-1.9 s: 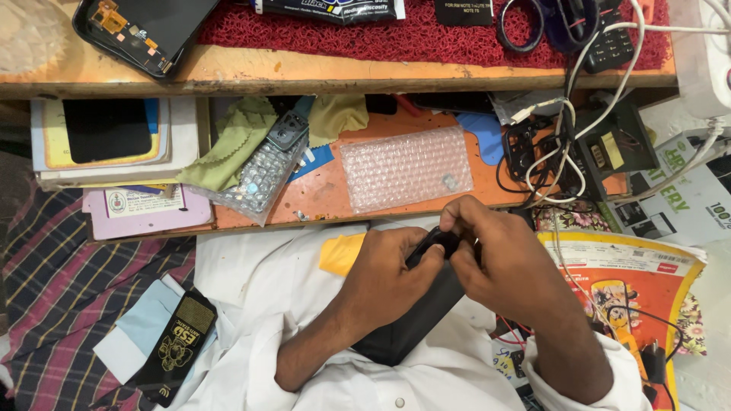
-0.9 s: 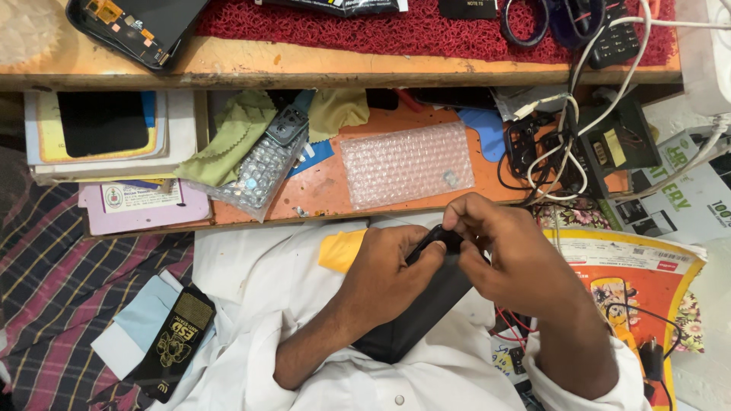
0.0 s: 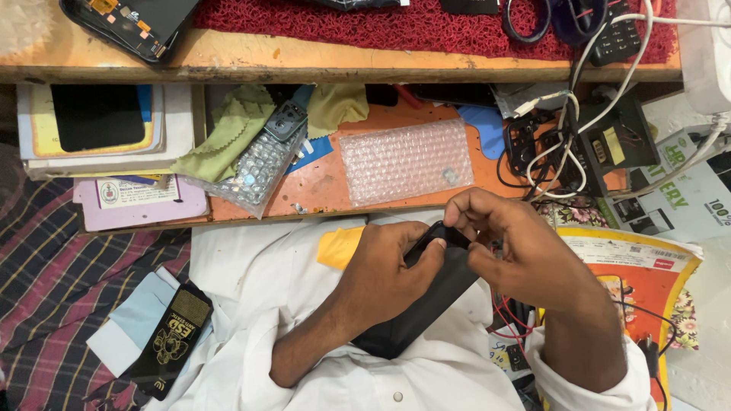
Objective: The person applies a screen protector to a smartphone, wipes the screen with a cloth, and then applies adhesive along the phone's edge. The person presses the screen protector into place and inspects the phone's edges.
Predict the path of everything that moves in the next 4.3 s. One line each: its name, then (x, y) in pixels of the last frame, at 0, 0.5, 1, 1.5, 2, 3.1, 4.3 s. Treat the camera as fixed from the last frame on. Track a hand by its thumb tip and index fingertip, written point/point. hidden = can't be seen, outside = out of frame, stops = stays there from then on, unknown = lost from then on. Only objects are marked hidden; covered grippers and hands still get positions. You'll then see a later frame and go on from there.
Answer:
left hand: (442, 243)/(432, 257) (439, 244)/(436, 261) (437, 245)/(426, 266) (436, 246)/(419, 269) (435, 240)/(414, 269) (410, 217)/(398, 261) (425, 265)/(422, 254)
right hand: (473, 254)/(451, 230) (453, 252)/(448, 233) (452, 250)/(440, 207) (445, 244)/(440, 208) (446, 244)/(440, 197) (430, 229)/(436, 234) (452, 251)/(445, 243)

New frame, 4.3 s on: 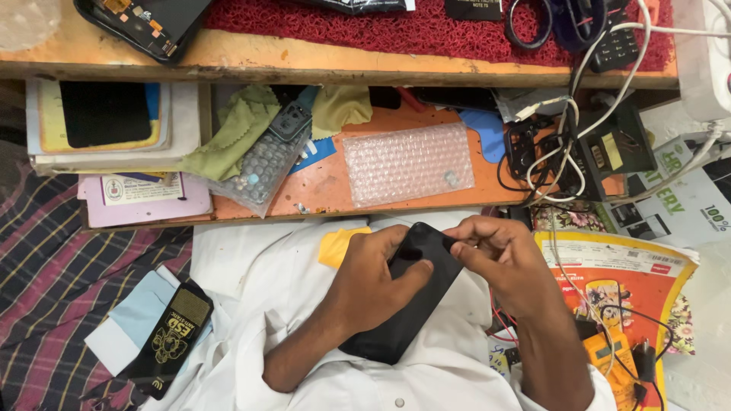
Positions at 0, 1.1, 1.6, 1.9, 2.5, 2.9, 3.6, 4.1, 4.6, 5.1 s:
left hand: (425, 266)/(423, 255) (422, 234)/(401, 261) (429, 247)/(428, 256) (429, 242)/(423, 253) (428, 247)/(420, 258) (431, 252)/(419, 263) (425, 245)/(412, 268) (421, 243)/(401, 275) (388, 240)/(390, 270) (388, 227)/(394, 252)
right hand: (453, 253)/(445, 245) (475, 225)/(448, 240) (452, 256)/(449, 231) (447, 257)/(435, 223) (454, 250)/(438, 228) (455, 250)/(441, 233) (455, 248)/(438, 231) (451, 253)/(437, 212) (426, 262)/(419, 226) (451, 256)/(438, 223)

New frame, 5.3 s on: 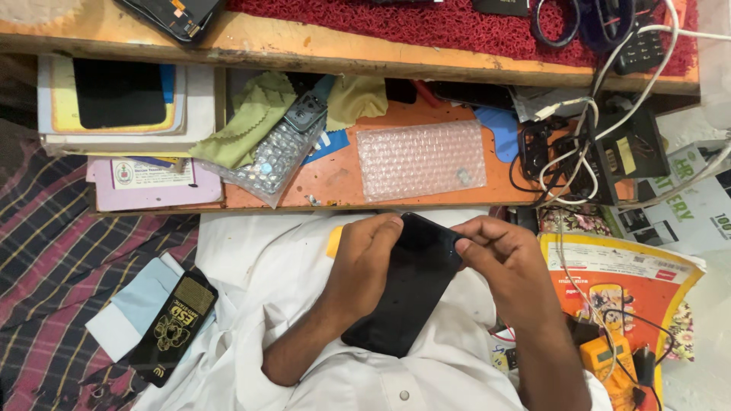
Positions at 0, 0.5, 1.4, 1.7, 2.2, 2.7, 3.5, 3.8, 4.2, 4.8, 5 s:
black smartphone: (403, 284) (406, 295) (397, 257) (409, 222) (373, 236) (300, 196) (350, 186) (348, 188) (357, 193) (346, 185) (341, 180)
small bright yellow cloth: (335, 241) (335, 241) (335, 241) (335, 241) (391, 228) (435, 218) (360, 114) (338, 152) (343, 193) (330, 135) (371, 204)
left hand: (397, 220)/(407, 245) (402, 228)/(397, 258) (386, 200)/(403, 204) (350, 178)/(372, 179) (312, 197)/(407, 182) (230, 172)/(304, 126) (293, 165)/(333, 128) (288, 162)/(338, 131) (297, 168)/(373, 143) (246, 164)/(319, 114) (270, 143)/(346, 105)
right hand: (458, 246)/(447, 239) (429, 236)/(456, 252) (454, 221)/(416, 218) (430, 256)/(415, 229) (447, 155)/(447, 121) (434, 231)/(434, 208) (326, 243)/(347, 140) (321, 264)/(316, 163) (322, 304)/(317, 187) (312, 235)/(316, 125) (324, 301)/(342, 175)

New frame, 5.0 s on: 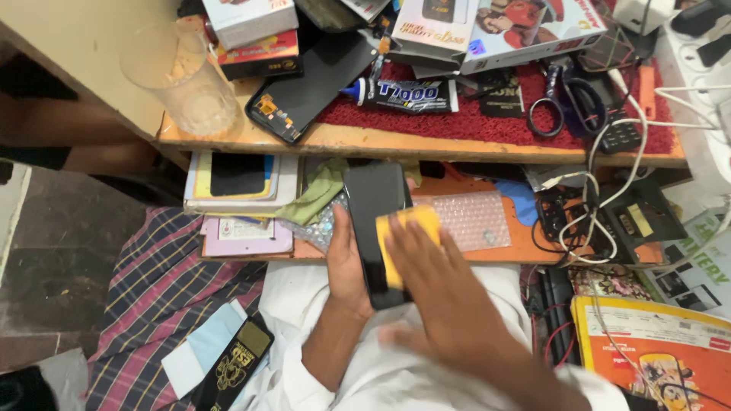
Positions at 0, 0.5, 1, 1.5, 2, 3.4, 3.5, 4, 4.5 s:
black smartphone: (385, 235) (376, 232) (383, 234) (396, 245) (392, 237) (393, 237) (391, 238) (386, 238) (384, 239)
small bright yellow cloth: (409, 243) (400, 205) (410, 241) (409, 291) (427, 292) (474, 307) (469, 309) (454, 308) (456, 301)
right hand: (370, 331)/(387, 229) (375, 286)/(385, 201) (385, 327)/(391, 231) (395, 344)/(386, 289) (419, 335)/(410, 291) (474, 308)/(466, 283) (465, 312)/(461, 283) (446, 320)/(442, 299) (442, 319)/(442, 292)

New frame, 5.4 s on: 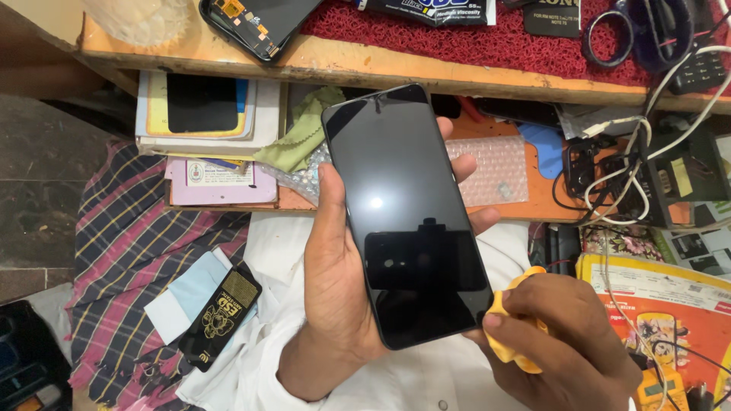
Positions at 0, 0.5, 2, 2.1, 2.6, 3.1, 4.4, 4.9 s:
black smartphone: (408, 216) (360, 203) (454, 202) (442, 223) (415, 295) (421, 304) stops
small bright yellow cloth: (516, 320) (563, 143) (552, 152) stops
left hand: (317, 166)/(423, 124) (304, 181)/(366, 143) (442, 238)/(427, 143) (449, 254)/(453, 160) (403, 259)/(419, 240) (422, 280)/(426, 244) (427, 288)/(429, 241) (430, 289)/(432, 241)
right hand: (467, 334)/(493, 317) (488, 230)/(531, 151) (473, 271)/(470, 191) (475, 299)/(456, 218) (455, 362)/(419, 303) (460, 310)/(458, 312) (458, 328)/(467, 329) (457, 328)/(467, 327)

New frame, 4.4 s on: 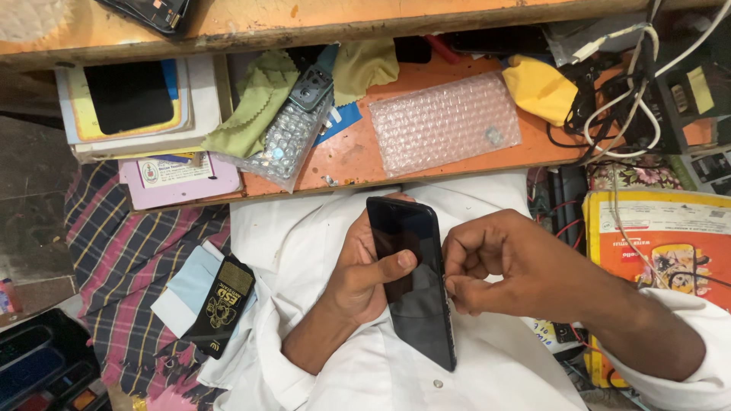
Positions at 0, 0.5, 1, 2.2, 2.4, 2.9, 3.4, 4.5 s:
black smartphone: (411, 281) (411, 280) (415, 276) (433, 192) (434, 165) (430, 145) (487, 167) (500, 178)
left hand: (413, 259)/(412, 208) (416, 260)/(415, 207) (419, 253)/(419, 201) (402, 241)/(393, 139) (412, 221)/(411, 170) (413, 192)/(418, 161) (448, 224)/(441, 172) (444, 245)/(423, 208)
right hand: (451, 296)/(460, 297) (450, 295)/(461, 293) (460, 283)/(466, 281) (465, 248)/(426, 144) (480, 206)/(424, 128) (469, 179)/(427, 102) (529, 213)/(478, 113) (556, 222)/(490, 111)

